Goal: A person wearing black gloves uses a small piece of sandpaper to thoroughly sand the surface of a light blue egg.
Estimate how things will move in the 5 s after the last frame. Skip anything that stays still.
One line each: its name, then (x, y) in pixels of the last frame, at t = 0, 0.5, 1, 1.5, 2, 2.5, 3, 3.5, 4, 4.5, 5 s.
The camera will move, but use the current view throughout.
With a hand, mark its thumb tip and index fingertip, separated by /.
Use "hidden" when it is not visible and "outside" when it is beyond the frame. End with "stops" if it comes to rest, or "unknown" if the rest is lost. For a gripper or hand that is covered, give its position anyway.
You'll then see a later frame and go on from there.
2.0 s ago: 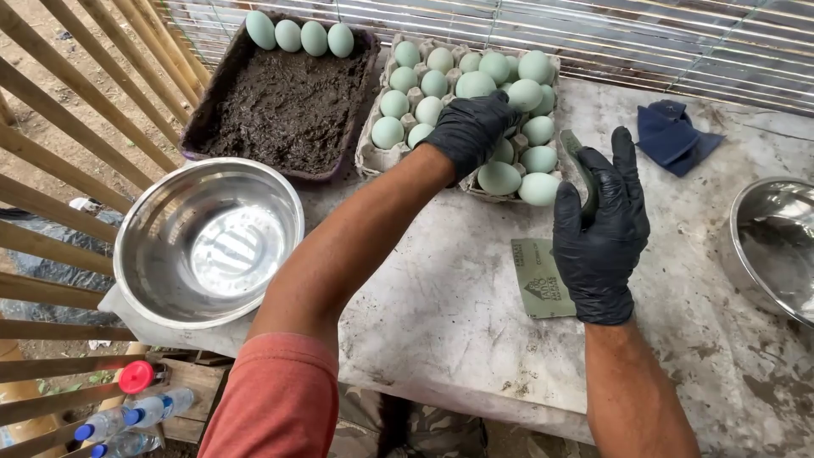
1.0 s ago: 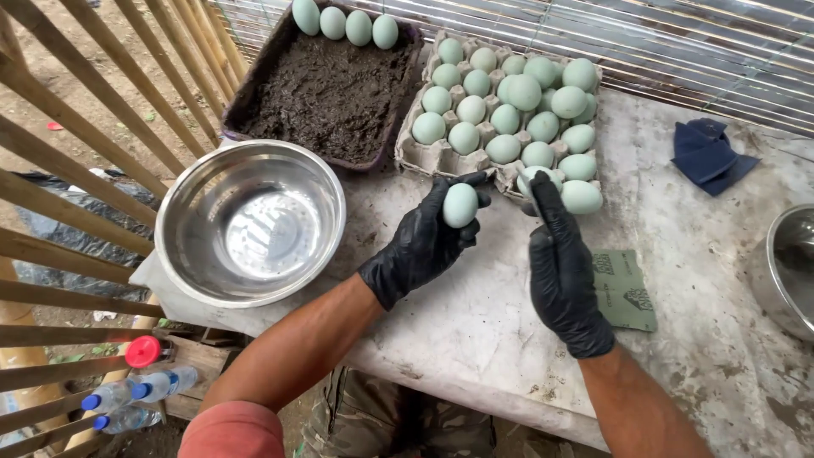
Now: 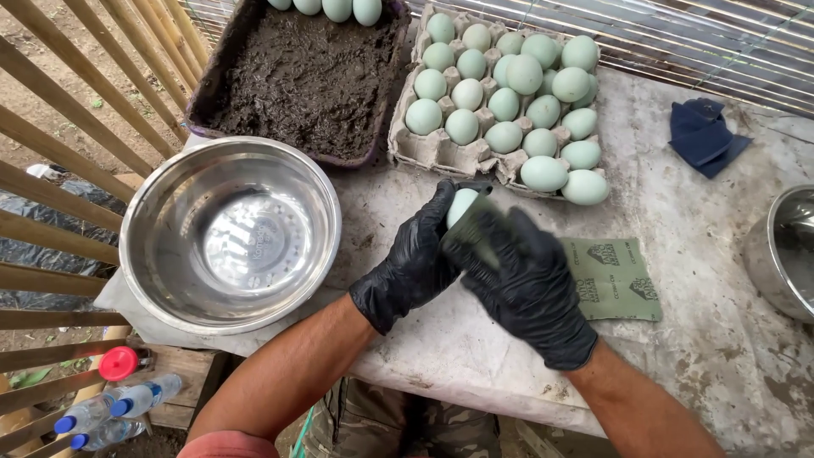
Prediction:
light blue egg: (464, 210) (459, 207) (464, 216) (466, 217) (456, 208) (466, 217) (465, 235) (492, 195) (490, 209) (487, 207) (490, 197)
small dark green sandpaper piece: (476, 232) (482, 213) (499, 203) (500, 209) (492, 223) (519, 201) (492, 216) (521, 217) (512, 226) (512, 220) (506, 211)
left hand: (448, 180)/(479, 196) (447, 176)/(474, 178) (452, 187)/(480, 191) (454, 188)/(485, 189) (450, 188)/(480, 188) (451, 188)/(481, 189) (459, 196)/(490, 198) (488, 179)/(517, 182) (484, 184)/(511, 185) (482, 181)/(508, 179) (488, 186)/(511, 180)
right hand: (462, 265)/(518, 213) (487, 260)/(477, 225) (484, 262)/(479, 221) (485, 260)/(485, 210) (482, 263)/(470, 226) (506, 248)/(508, 194) (472, 268)/(472, 220) (498, 268)/(488, 225) (500, 271)/(496, 223) (492, 263)/(486, 216) (494, 256)/(483, 219)

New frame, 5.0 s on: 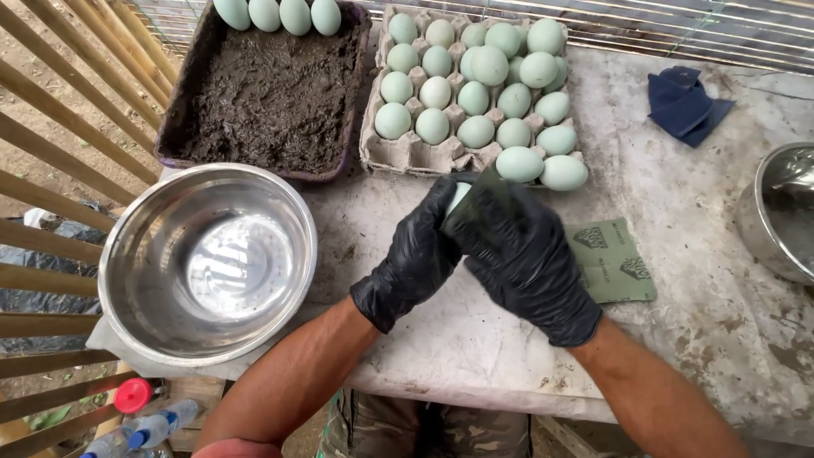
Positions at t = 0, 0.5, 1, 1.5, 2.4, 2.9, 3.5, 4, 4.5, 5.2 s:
small dark green sandpaper piece: (477, 209) (491, 215) (466, 211) (491, 210) (474, 230) (485, 220) (500, 217) (480, 207) (493, 214) (490, 211)
left hand: (455, 186)/(479, 177) (458, 182)/(480, 169) (457, 172)/(486, 165) (458, 176)/(489, 171) (451, 169)/(485, 163) (452, 175)/(488, 168) (451, 179)/(487, 174) (476, 173)/(495, 177) (446, 178)/(478, 171) (457, 181)/(479, 179)
right hand: (471, 256)/(455, 220) (482, 260)/(469, 222) (466, 257)/(453, 219) (482, 253)/(477, 211) (459, 278)/(445, 235) (470, 250)/(472, 195) (484, 253)/(476, 206) (474, 250)/(458, 210) (476, 261)/(452, 219) (478, 254)/(462, 214)

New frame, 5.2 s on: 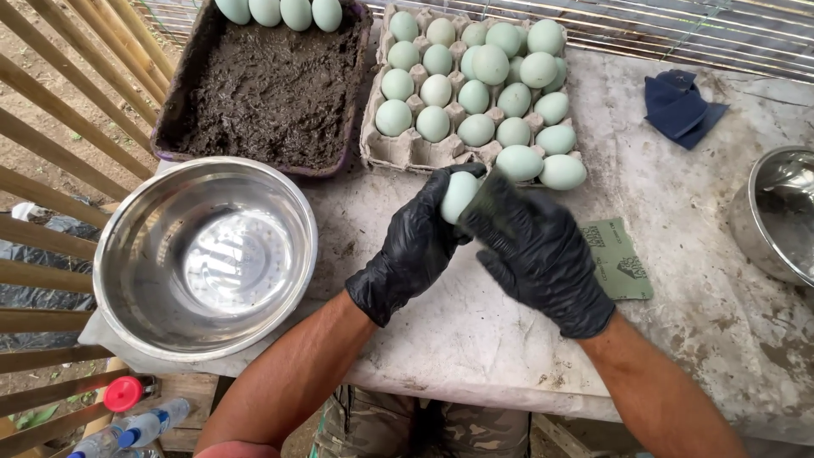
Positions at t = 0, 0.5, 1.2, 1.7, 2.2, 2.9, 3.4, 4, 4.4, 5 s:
light blue egg: (459, 197) (468, 219) (461, 204) (459, 185) (467, 192) (457, 192) (453, 210) (457, 206) (456, 201) (470, 223)
small dark green sandpaper piece: (490, 206) (497, 186) (491, 194) (473, 204) (482, 206) (469, 215) (475, 213) (473, 227) (466, 232) (497, 191)
left hand: (457, 176)/(479, 174) (458, 180)/(482, 185) (457, 172)/(481, 159) (462, 175)/(487, 160) (460, 173)/(487, 157) (458, 163)/(478, 163) (433, 169)/(468, 181) (458, 182)/(474, 181) (434, 186)/(482, 191) (465, 190)/(482, 185)
right hand: (477, 249)/(461, 209) (484, 241)/(474, 189) (474, 233)/(463, 189) (467, 253)/(449, 206) (470, 256)/(460, 207) (461, 262)/(447, 215) (465, 262)/(448, 212) (477, 254)/(465, 194) (469, 260)/(463, 206) (471, 242)/(470, 187)

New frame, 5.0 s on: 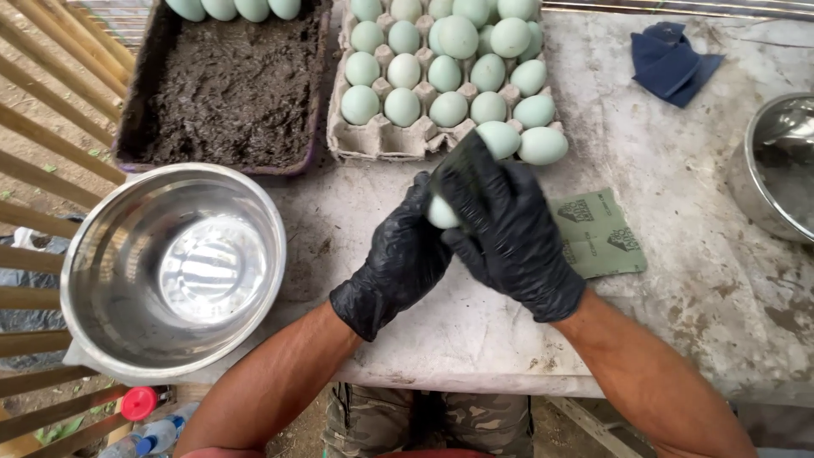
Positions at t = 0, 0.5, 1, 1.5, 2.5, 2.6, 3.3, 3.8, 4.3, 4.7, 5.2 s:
light blue egg: (443, 211) (417, 190) (413, 196) (406, 190) (415, 201) (414, 207) (430, 204) (434, 193) (439, 204) (434, 209) (427, 192)
small dark green sandpaper piece: (466, 176) (443, 204) (460, 188) (432, 198) (440, 197) (443, 192) (449, 213) (439, 226) (464, 186) (452, 201) (441, 211)
left hand: (433, 177)/(453, 169) (398, 160)/(431, 168) (398, 172)/(432, 165) (390, 149)/(440, 158) (382, 167)/(422, 173) (371, 165)/(421, 175) (419, 164)/(438, 163) (425, 166)/(441, 163) (426, 177)/(453, 170) (437, 183)/(454, 184) (436, 175)/(445, 172)
right hand: (444, 231)/(436, 173) (438, 246)/(416, 217) (448, 235)/(445, 156) (409, 244)/(426, 153) (433, 252)/(415, 193) (430, 246)/(416, 184) (442, 258)/(429, 198) (433, 269)/(414, 218) (446, 235)/(436, 169) (442, 255)/(427, 197) (435, 257)/(422, 203)

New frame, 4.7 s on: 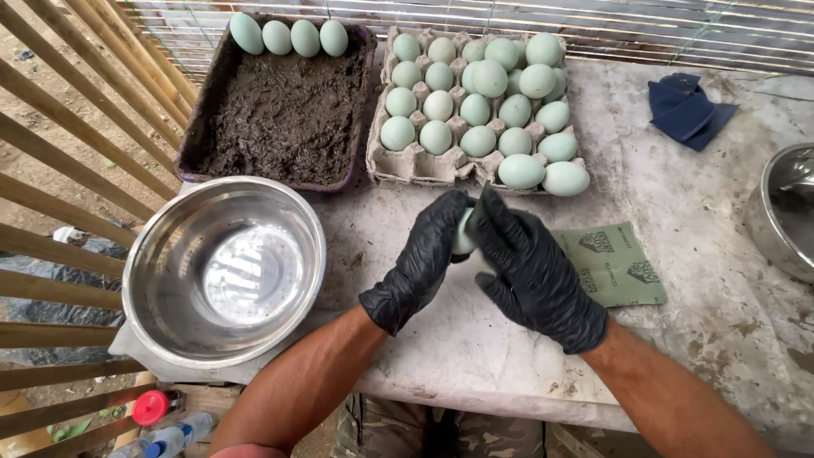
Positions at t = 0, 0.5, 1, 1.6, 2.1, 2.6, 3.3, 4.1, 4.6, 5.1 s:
light blue egg: (466, 230) (460, 213) (474, 223) (456, 213) (446, 189) (459, 207) (462, 212) (448, 190) (465, 210) (450, 192)
small dark green sandpaper piece: (485, 223) (474, 231) (503, 223) (482, 224) (461, 209) (473, 188) (473, 193) (456, 217) (482, 187) (460, 218)
left hand: (470, 207)/(485, 208) (471, 198)/(478, 196) (471, 201)/(485, 201) (456, 191)/(469, 178) (436, 182)/(464, 178) (434, 178)/(461, 179) (442, 180)/(470, 187) (436, 180)/(461, 188) (454, 189)/(471, 191) (443, 174)/(468, 176)
right hand: (472, 272)/(462, 218) (464, 274)/(458, 223) (476, 262)/(486, 197) (457, 245)/(457, 183) (442, 256)/(434, 203) (455, 230)/(452, 169) (454, 238)/(452, 179) (443, 262)/(432, 209) (462, 232)/(460, 171) (445, 267)/(438, 208)

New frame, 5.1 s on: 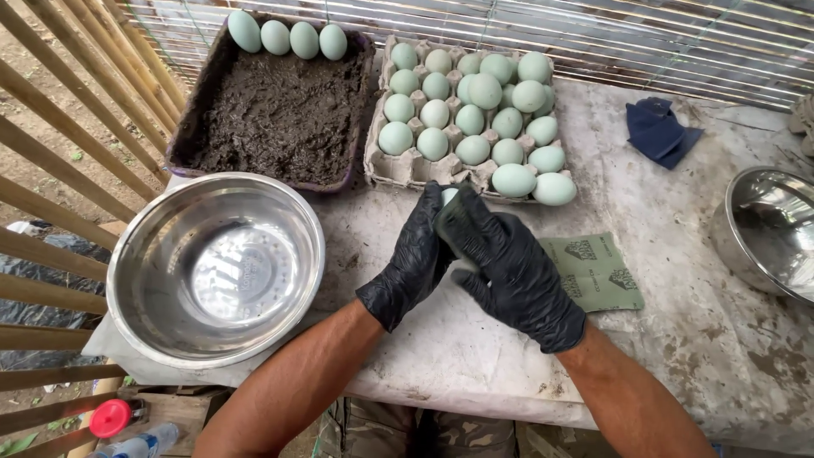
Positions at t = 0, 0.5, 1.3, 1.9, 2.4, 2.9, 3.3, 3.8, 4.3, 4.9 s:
light blue egg: (449, 198) (461, 214) (436, 189) (443, 186) (433, 195) (444, 213) (445, 197) (439, 192) (443, 203) (445, 201)
small dark green sandpaper piece: (462, 224) (487, 194) (451, 215) (458, 207) (455, 216) (460, 197) (458, 203) (460, 213) (471, 197) (473, 198)
left hand: (443, 181)/(466, 184) (449, 181)/(468, 184) (432, 171)/(441, 158) (427, 166)/(447, 170) (440, 178)/(450, 170) (444, 184)/(456, 178) (440, 178)/(456, 167) (438, 171)/(457, 160) (439, 172)/(460, 162) (432, 173)/(456, 165)
right hand: (445, 271)/(441, 213) (461, 233)/(463, 176) (429, 264)/(423, 213) (440, 259)/(434, 206) (446, 261)/(430, 219) (453, 238)/(439, 197) (452, 247)/(438, 212) (444, 252)/(432, 214) (455, 239)/(446, 199) (449, 234)/(440, 197)

